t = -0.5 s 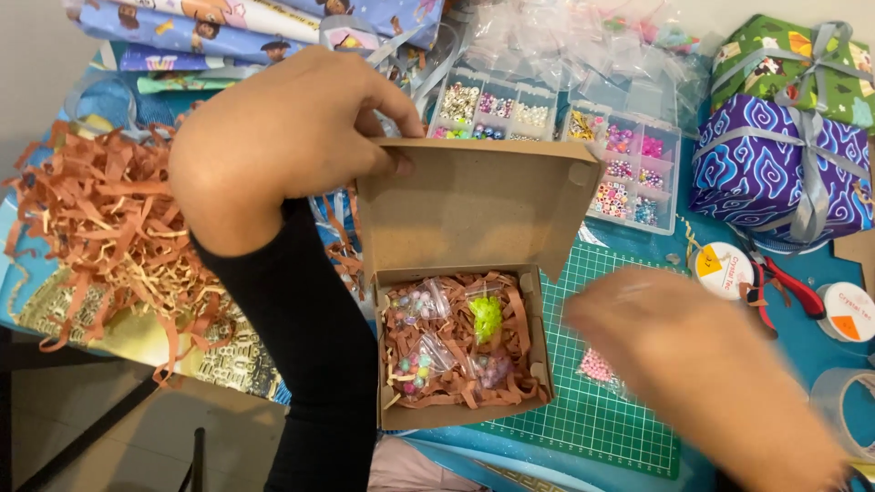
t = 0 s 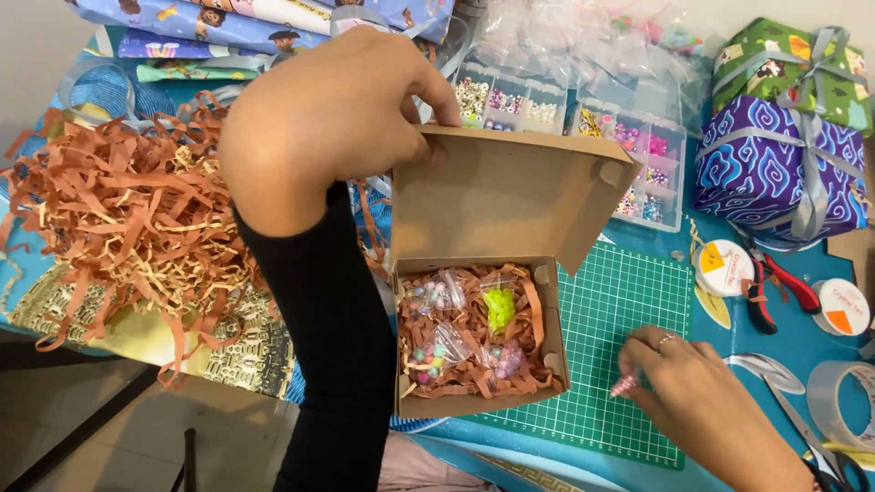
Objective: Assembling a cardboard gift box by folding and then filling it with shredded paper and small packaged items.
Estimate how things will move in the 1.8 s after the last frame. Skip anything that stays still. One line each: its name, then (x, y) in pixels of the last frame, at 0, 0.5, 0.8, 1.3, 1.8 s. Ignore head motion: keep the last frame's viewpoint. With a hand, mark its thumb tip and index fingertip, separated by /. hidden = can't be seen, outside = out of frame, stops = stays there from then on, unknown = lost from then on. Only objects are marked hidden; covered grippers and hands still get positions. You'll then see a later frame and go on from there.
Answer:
brown cardboard gift box: (481, 276) (470, 277) (466, 274) (498, 269) (558, 276)
small bag of pink beads: (623, 385) (484, 329) (470, 320) (493, 306) (493, 306)
left hand: (426, 144)/(434, 145) (427, 121)/(459, 139) (445, 116)/(458, 151) (473, 103)/(505, 131) (496, 209)/(494, 177)
right hand: (620, 391)/(627, 383) (486, 353)/(482, 290) (470, 336)/(485, 324) (629, 225)/(710, 143) (657, 273)/(699, 288)

